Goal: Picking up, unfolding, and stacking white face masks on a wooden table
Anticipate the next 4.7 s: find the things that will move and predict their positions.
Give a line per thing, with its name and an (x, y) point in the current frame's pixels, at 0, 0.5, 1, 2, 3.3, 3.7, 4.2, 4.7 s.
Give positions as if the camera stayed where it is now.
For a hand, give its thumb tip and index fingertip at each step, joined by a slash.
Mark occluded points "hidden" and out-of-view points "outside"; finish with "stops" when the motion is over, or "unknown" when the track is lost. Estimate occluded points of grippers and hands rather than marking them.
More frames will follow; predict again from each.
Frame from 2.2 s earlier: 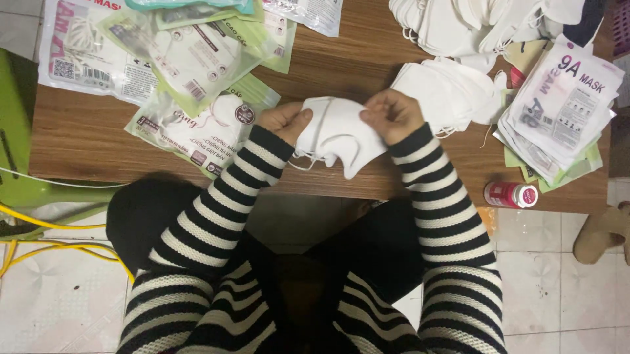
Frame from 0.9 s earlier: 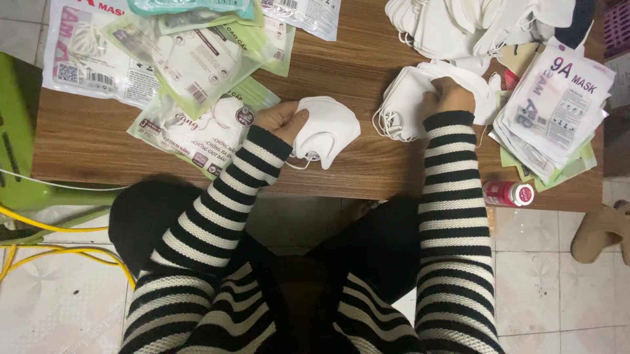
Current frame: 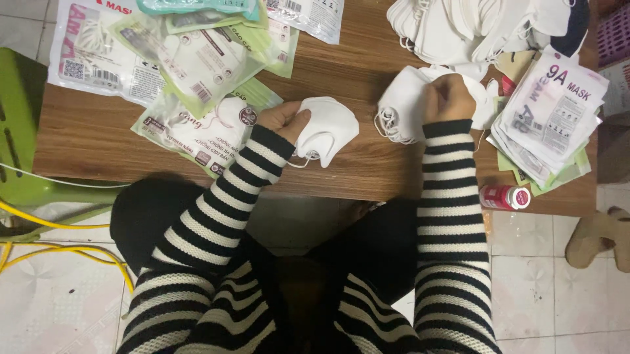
stack of white face masks: (327, 128) (320, 137) (332, 140) (327, 136) (331, 139) (332, 137) (317, 126) (323, 134)
white face mask: (408, 98) (340, 141) hidden hidden hidden hidden hidden hidden
white face mask: hidden hidden hidden hidden (411, 96) (419, 90) (366, 122) (333, 140)
left hand: (306, 111)/(307, 107) (314, 117)/(315, 112) (317, 128)/(322, 116) (312, 127)/(317, 120) (312, 120)/(311, 119) (312, 118)/(309, 116) (303, 111)/(306, 108) (314, 119)/(313, 117)
right hand: (430, 85)/(436, 85) (351, 125)/(354, 114) (353, 115)/(357, 108) (449, 94)/(447, 86) (420, 101)/(439, 76) (444, 85)/(446, 77) (382, 110)/(387, 104) (347, 121)/(347, 122)

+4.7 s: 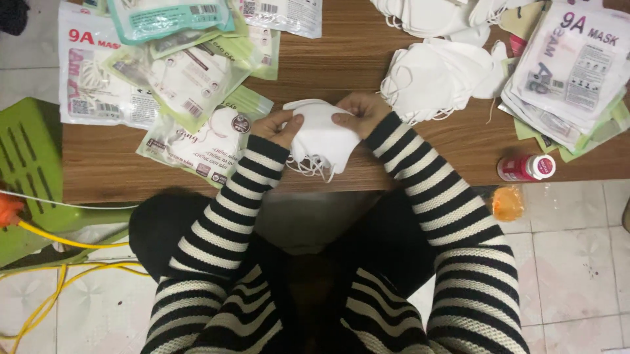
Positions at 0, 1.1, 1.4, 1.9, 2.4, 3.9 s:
stack of white face masks: (313, 132) (318, 137) (315, 140) (329, 141) (328, 135) (313, 140)
white face mask: hidden (372, 116) (333, 141) hidden hidden hidden
white face mask: hidden hidden hidden hidden (405, 83) (327, 136)
right hand: (336, 115)/(338, 116) (379, 97)/(385, 84) (334, 122)/(340, 114) (349, 115)/(353, 106) (421, 83)/(435, 61) (342, 119)/(344, 117)

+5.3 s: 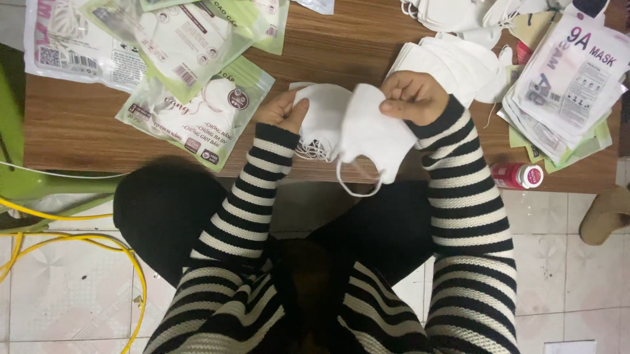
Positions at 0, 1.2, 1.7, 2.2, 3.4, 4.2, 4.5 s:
stack of white face masks: (320, 116) (335, 119) (335, 118) (322, 115) (335, 116) (328, 119) (337, 120)
white face mask: hidden (414, 78) (417, 74) (356, 119) hidden hidden hidden
white face mask: hidden hidden hidden hidden (420, 69) (342, 123) hidden
left hand: (307, 99)/(308, 92) (305, 106)/(302, 81) (311, 112)/(316, 103) (314, 101)/(316, 98) (311, 103)/(310, 97) stops
right hand: (379, 108)/(383, 99) (437, 82)/(444, 64) (451, 63)/(452, 59) (367, 105)/(372, 96) (452, 54)/(454, 49) (348, 109)/(358, 103) (379, 78)/(382, 74)

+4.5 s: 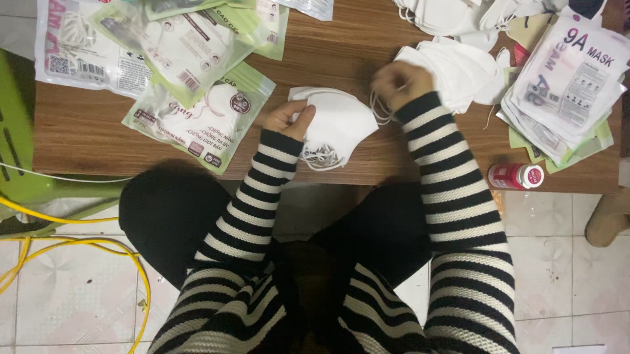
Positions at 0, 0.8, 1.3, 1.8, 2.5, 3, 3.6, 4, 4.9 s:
stack of white face masks: (336, 124) (334, 122) (328, 124) (336, 126) (330, 121) (330, 118) (323, 122) (337, 126) (336, 125)
white face mask: hidden (414, 70) (346, 128) hidden hidden hidden hidden hidden hidden
white face mask: hidden hidden hidden (401, 80) (415, 77) (422, 55) (341, 128) hidden hidden
left hand: (311, 110)/(311, 105) (308, 109)/(307, 105) (310, 109)/(310, 105) (313, 115)/(312, 108) (308, 110)/(306, 104) (304, 108)/(304, 93) (312, 109)/(315, 99) (320, 111)/(319, 104) (311, 116)/(316, 98)
right hand: (378, 83)/(380, 79) (436, 70)/(443, 64) (352, 118)/(361, 109) (413, 77)/(419, 68) (444, 79)/(447, 73) (456, 52)/(460, 54) (356, 112)/(362, 108) (365, 98)/(371, 93) (433, 84)/(447, 75)

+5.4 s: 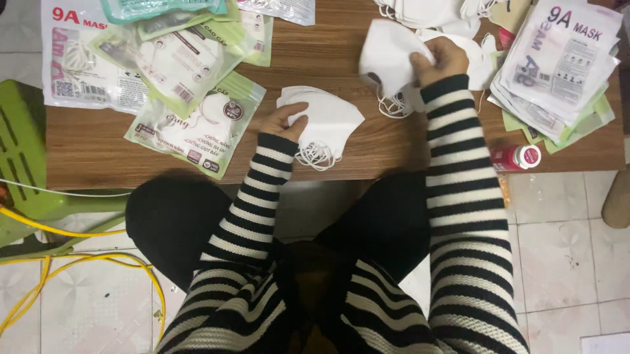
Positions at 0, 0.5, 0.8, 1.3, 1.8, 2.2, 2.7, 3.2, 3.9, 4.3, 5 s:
stack of white face masks: (325, 121) (313, 120) (290, 96) (275, 78) (280, 90) (275, 97) (282, 110) (289, 105) (281, 98) (272, 89) (282, 100)
stack of white face masks: hidden hidden (323, 130) (311, 124) (334, 78) (318, 72) (273, 57) stops
white face mask: (392, 56) (317, 112) hidden hidden hidden hidden hidden hidden hidden hidden hidden
white face mask: hidden hidden hidden hidden hidden (334, 99) (305, 114) hidden hidden hidden hidden
white face mask: hidden hidden hidden hidden hidden hidden hidden hidden hidden (348, 73) (301, 104)
left hand: (303, 121)/(304, 106) (289, 100)/(289, 98) (269, 76)/(268, 74) (244, 60)/(250, 63) (256, 74)/(259, 73) (265, 80)/(268, 75) (278, 91)/(282, 89) (275, 82)/(274, 81) (264, 81)/(264, 80) (258, 78)/(259, 76) (253, 73)/(269, 83)
right hand: (418, 57)/(422, 50) (336, 102)/(339, 97) (343, 83)/(344, 78) (321, 125)/(328, 83) (364, 58)/(362, 57) (349, 80)/(354, 65) (322, 92)/(326, 88) (326, 79)/(330, 76) (353, 88)/(363, 43) (367, 55)/(369, 49) (318, 80)/(324, 75)

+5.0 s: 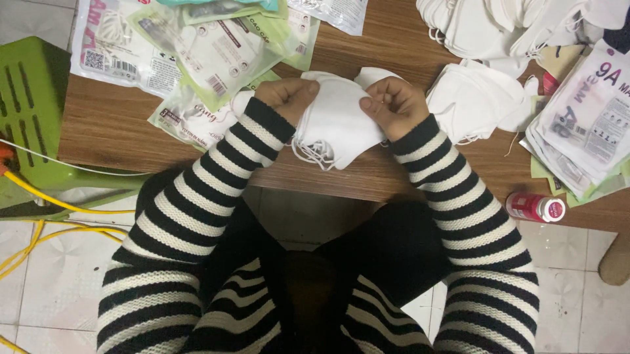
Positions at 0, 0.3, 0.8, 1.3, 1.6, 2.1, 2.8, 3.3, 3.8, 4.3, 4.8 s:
stack of white face masks: (327, 114) (329, 117) (331, 107) (326, 105) (325, 104) (322, 102) (322, 101) (317, 91) (326, 112) (330, 115) (325, 103)
white face mask: hidden hidden hidden hidden hidden hidden (381, 94) (396, 95) (342, 122) (340, 122) hidden
left hand: (305, 83)/(316, 95) (317, 93)/(319, 94) (310, 80)/(312, 80) (313, 87)/(310, 77) (309, 77)/(307, 78) (307, 83)/(306, 79) (307, 83)/(306, 80) (305, 81)/(305, 71) (313, 86)/(316, 82) (316, 89)/(320, 88) (315, 72)/(306, 75)
right hand: (363, 99)/(369, 94) (360, 102)/(364, 97) (375, 107)/(391, 74) (375, 106)/(395, 73) (377, 105)/(399, 74) (403, 87)/(404, 84) (387, 102)/(393, 80) (418, 78)/(424, 73) (358, 97)/(367, 92) (350, 100)/(358, 96) (378, 106)/(390, 74)

